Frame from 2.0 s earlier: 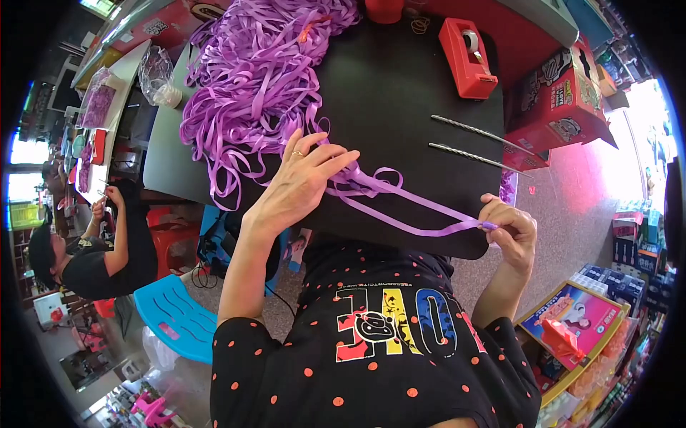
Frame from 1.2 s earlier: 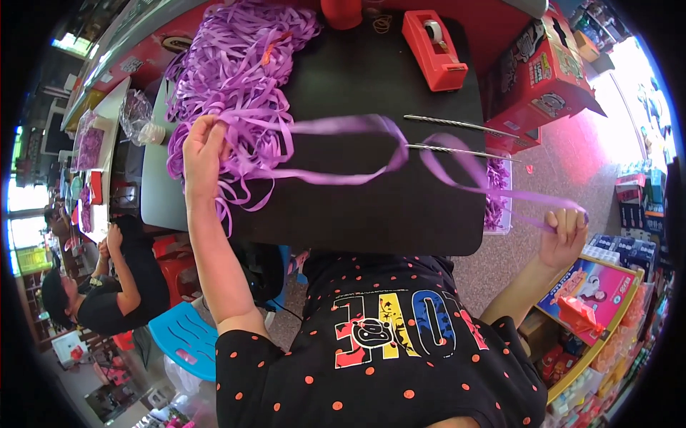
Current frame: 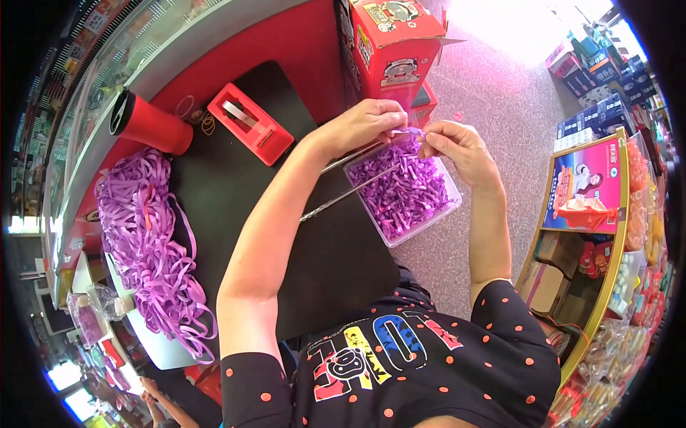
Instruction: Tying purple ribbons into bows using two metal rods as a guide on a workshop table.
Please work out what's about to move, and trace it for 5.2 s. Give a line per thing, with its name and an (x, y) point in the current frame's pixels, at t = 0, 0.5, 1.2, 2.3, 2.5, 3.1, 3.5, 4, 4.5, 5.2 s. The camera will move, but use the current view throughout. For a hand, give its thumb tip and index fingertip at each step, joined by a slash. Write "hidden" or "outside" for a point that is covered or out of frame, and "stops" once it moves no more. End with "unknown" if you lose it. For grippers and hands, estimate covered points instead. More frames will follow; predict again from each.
purple ribbon loop: (412, 135) (365, 150) (358, 161) (367, 174) (370, 179) (395, 209) (406, 225) (431, 220) (337, 111) (379, 160)
left hand: (406, 119)/(404, 130) (359, 137)/(361, 137) (354, 154)/(350, 148) (357, 153)/(353, 150) (357, 152)/(353, 149) (355, 146)/(353, 143) (356, 144)/(354, 141) (358, 143)/(354, 140) (353, 158)/(355, 147) (349, 160)/(357, 149)
right hand: (429, 136)/(420, 139) (381, 155)/(372, 159) (363, 163)/(357, 162) (380, 198)/(382, 197) (381, 202)/(383, 200) (430, 274)/(432, 269) (443, 301)/(445, 295) (518, 315)/(518, 274) (316, 28)/(304, 32) (387, 179)/(376, 176)

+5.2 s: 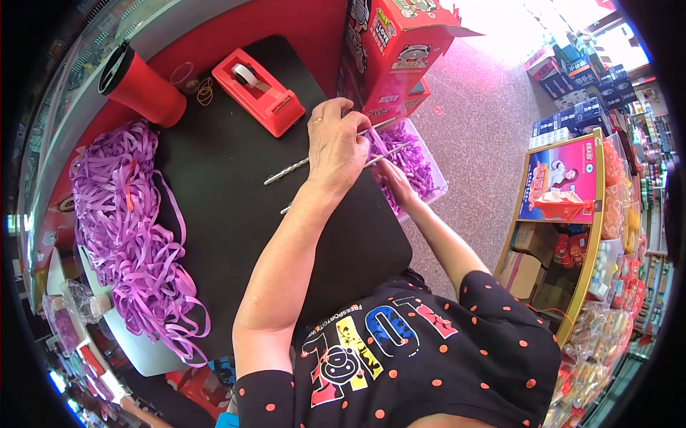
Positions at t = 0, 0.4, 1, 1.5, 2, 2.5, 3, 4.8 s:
purple ribbon loop: (378, 142) (396, 172) (402, 175) (390, 149) (367, 121) (380, 142) (380, 144) (382, 138)
left hand: (356, 138)/(365, 127) (357, 135)/(363, 124) (357, 134)/(363, 123) (357, 134)/(361, 124) (357, 134)/(359, 127) (356, 135)/(358, 128) (363, 153)/(367, 136) (375, 149)/(404, 137)
right hand: (381, 163)/(369, 160) (451, 212)/(432, 198) (455, 228)/(442, 206) (484, 151)/(442, 113) (373, 60)/(350, 57) (406, 162)/(393, 154) (399, 151)/(394, 139) (274, 75)/(280, 77)

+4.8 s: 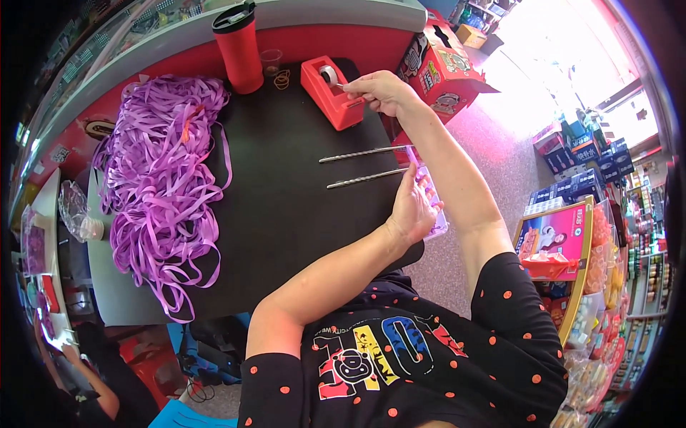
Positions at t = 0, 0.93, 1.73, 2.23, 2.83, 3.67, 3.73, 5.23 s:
piece of clear tape: (339, 86) (356, 104) (427, 181) (433, 189) (443, 179) (444, 176) (440, 167) hidden
left hand: (409, 161)/(427, 164) (416, 161)/(434, 156) (436, 182)/(417, 165) (435, 188)/(413, 165) (436, 188)/(414, 167) (435, 187)/(409, 169) (435, 188)/(408, 169) (437, 189)/(413, 170)
right hand: (345, 87)/(348, 91) (361, 110)/(363, 111) (435, 183)/(432, 180) (443, 192)/(442, 184) (447, 177)/(447, 179) (449, 175)/(446, 176) (445, 166)/(441, 167) (417, 157)/(407, 160)

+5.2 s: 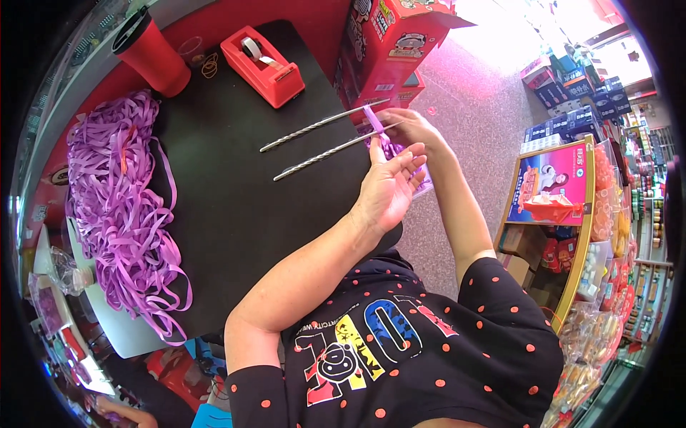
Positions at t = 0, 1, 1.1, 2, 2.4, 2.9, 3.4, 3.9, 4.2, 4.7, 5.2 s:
left hand: (410, 153)/(381, 130) (405, 158)/(380, 132) (404, 159)/(382, 130) (397, 157)/(385, 122) (392, 154)/(384, 124) (393, 154)/(382, 127) (399, 164)/(383, 124) (403, 162)/(384, 122) (404, 164)/(384, 126) (398, 160)/(386, 122) (392, 189)/(389, 140)
right hand: (384, 113)/(374, 117) (374, 114)/(366, 118) (376, 110)/(370, 115) (387, 106)/(380, 118) (370, 120)/(366, 125) (362, 130)/(359, 136) (372, 119)/(382, 115) (370, 117)/(379, 113) (379, 118)/(383, 119) (376, 113)/(375, 112) (372, 109)/(368, 104)

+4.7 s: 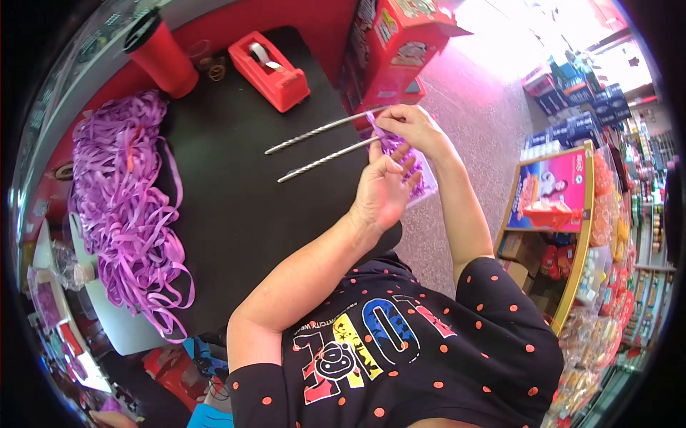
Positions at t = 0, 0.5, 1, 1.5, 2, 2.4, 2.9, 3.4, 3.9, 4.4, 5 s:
purple ribbon loop: hidden hidden (155, 260) (139, 265) (158, 329) (216, 324) (347, 202) (446, 104) (441, 134) (387, 117) (363, 132)
left hand: (401, 167)/(391, 131) (395, 194)/(393, 148) (158, 263)/(150, 257) (140, 269)/(137, 268) (132, 375)/(136, 362) (262, 389)/(264, 378) (241, 199)/(262, 203) (413, 82)/(412, 65) (437, 130)/(437, 126) (383, 102)/(376, 101) (352, 117)/(387, 92)
right hand: (382, 121)/(381, 121) (378, 117)/(374, 112) (414, 120)/(414, 125) (429, 162)/(425, 159) (413, 156)/(404, 149) (296, 258)/(277, 266) (408, 221)/(401, 233) (498, 129)/(490, 140) (447, 135)/(438, 140) (400, 127)/(390, 130) (374, 131)/(360, 138)

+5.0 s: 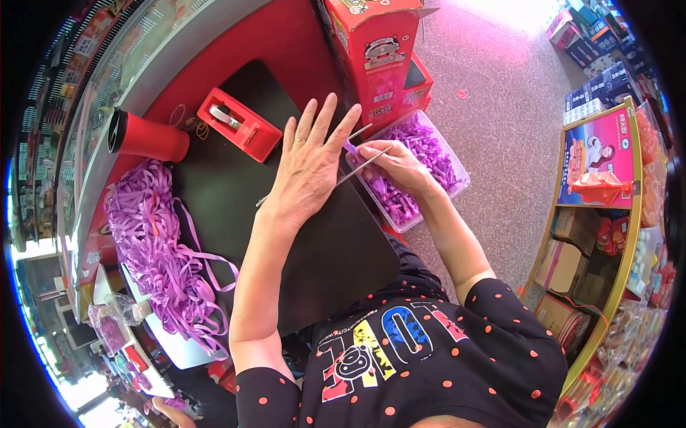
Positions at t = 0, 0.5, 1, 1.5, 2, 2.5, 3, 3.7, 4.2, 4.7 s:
purple ribbon loop: (353, 152) (352, 152) (354, 153) (362, 152) (370, 165) (379, 176) (391, 188) (404, 211) (404, 219) (407, 224)
left hand: (328, 147)/(356, 109) (341, 141)/(339, 135) (345, 135)/(341, 135) (349, 137)/(345, 136) (348, 136)/(345, 136) (348, 133)/(345, 131) (348, 128)/(343, 128) (358, 132)/(351, 128) stops
right hand: (363, 150)/(353, 158) (360, 154)/(353, 155) (363, 140)/(352, 138) (372, 155)/(371, 152) (388, 195)/(390, 193) (403, 217)/(405, 207) (424, 245)/(422, 238) (438, 278)/(441, 274) (434, 289)/(439, 284) (437, 297)/(443, 285)

